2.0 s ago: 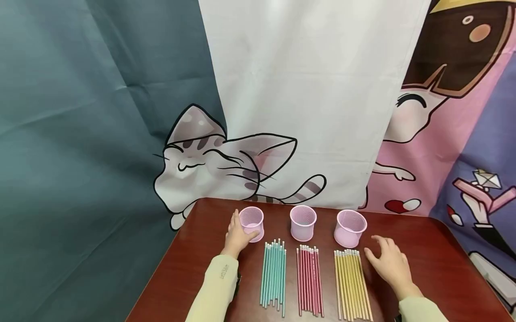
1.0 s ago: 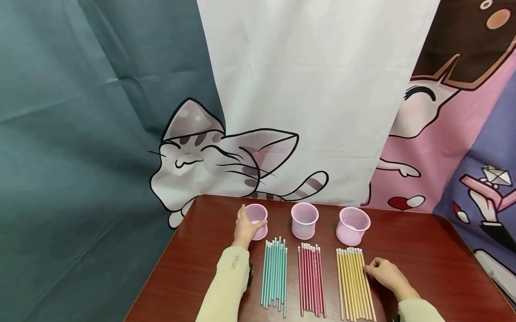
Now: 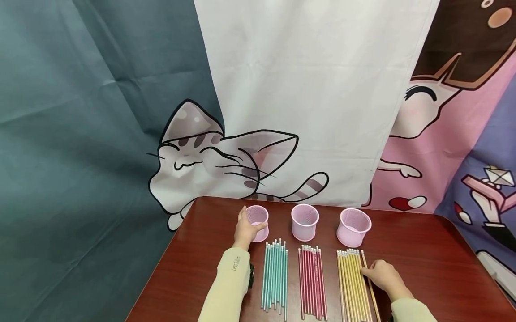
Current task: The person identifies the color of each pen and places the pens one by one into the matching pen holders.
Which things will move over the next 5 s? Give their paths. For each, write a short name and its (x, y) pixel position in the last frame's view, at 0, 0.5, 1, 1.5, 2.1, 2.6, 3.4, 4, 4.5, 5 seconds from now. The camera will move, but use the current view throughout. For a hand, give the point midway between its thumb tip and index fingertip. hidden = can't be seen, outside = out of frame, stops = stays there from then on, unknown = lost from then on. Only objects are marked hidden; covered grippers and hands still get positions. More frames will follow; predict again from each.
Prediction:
yellow pencil: (370, 285) (371, 285) (376, 281) (385, 266) (385, 242) (383, 236) (382, 217) (377, 208) (375, 215) (366, 226)
right hand: (368, 276) (368, 276) (371, 270) (382, 252) (384, 228) (383, 225) (383, 208) (381, 202) (379, 211) (373, 219)

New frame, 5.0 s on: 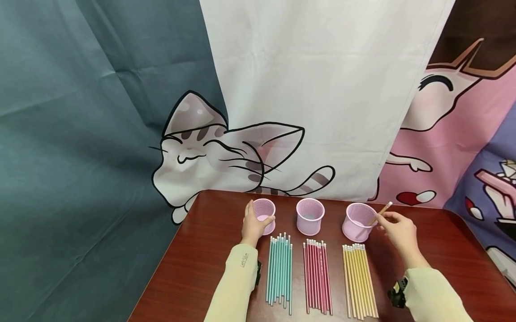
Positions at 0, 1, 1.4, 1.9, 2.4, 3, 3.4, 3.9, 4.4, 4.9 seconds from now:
yellow pencil: hidden hidden (371, 280) (371, 280) (371, 280) (371, 281) (371, 281) (373, 280) (372, 267) (370, 247)
right hand: (381, 215) (382, 222) (382, 225) (375, 246) (371, 265) (369, 267) (367, 267) (369, 265) (369, 252) (374, 235)

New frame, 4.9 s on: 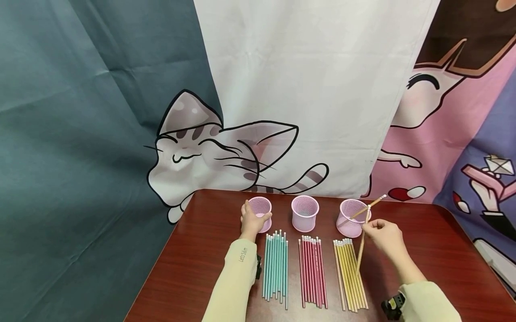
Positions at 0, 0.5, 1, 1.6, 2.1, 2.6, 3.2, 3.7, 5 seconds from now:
yellow pencil: (363, 241) (365, 227) (368, 222) (371, 215) (375, 209) (382, 210) (376, 213) (370, 214) (364, 212)
right hand: (367, 230) (372, 222) (382, 218) (384, 214) (388, 207) (394, 209) (387, 208) (381, 210) (359, 263)

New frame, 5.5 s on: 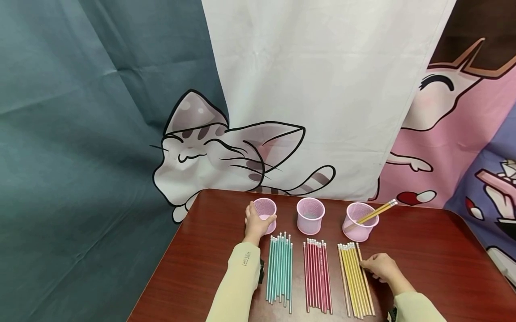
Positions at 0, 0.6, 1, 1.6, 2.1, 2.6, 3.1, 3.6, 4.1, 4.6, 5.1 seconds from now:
yellow pencil: (365, 279) (366, 280) (367, 279) (373, 275) (379, 264) (383, 251) (382, 239) (383, 221) (388, 214) (385, 215) (375, 220)
right hand: (365, 269) (365, 270) (364, 269) (371, 265) (380, 254) (387, 243) (389, 232) (392, 220) (395, 215) (392, 217) (382, 219)

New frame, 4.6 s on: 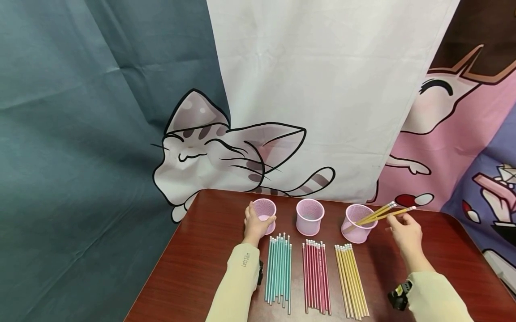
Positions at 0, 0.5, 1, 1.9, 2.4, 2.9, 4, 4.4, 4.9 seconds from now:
yellow pencil: (385, 216) (374, 221) (371, 218) (371, 218) (371, 218) (371, 218) hidden hidden hidden
yellow pencil: (360, 279) (360, 279) (360, 279) (361, 281) (361, 280) (360, 279) (364, 274) (368, 257) (374, 235)
right hand: (391, 219) (381, 221) (380, 228) (361, 278) (362, 277) (362, 277) (364, 272) (369, 255) (373, 237)

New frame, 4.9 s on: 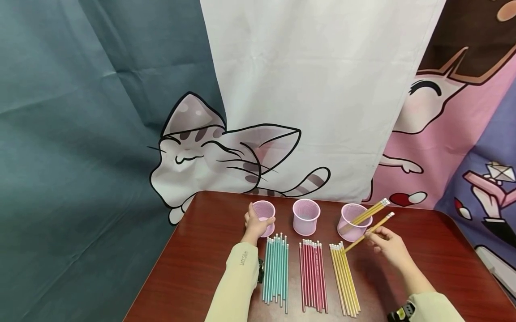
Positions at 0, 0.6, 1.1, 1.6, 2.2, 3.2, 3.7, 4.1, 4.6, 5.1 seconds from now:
yellow pencil: (368, 233) (372, 225) (379, 219) (377, 218) (376, 218) (367, 215) stops
right hand: (368, 235) (374, 228) (382, 221) unknown

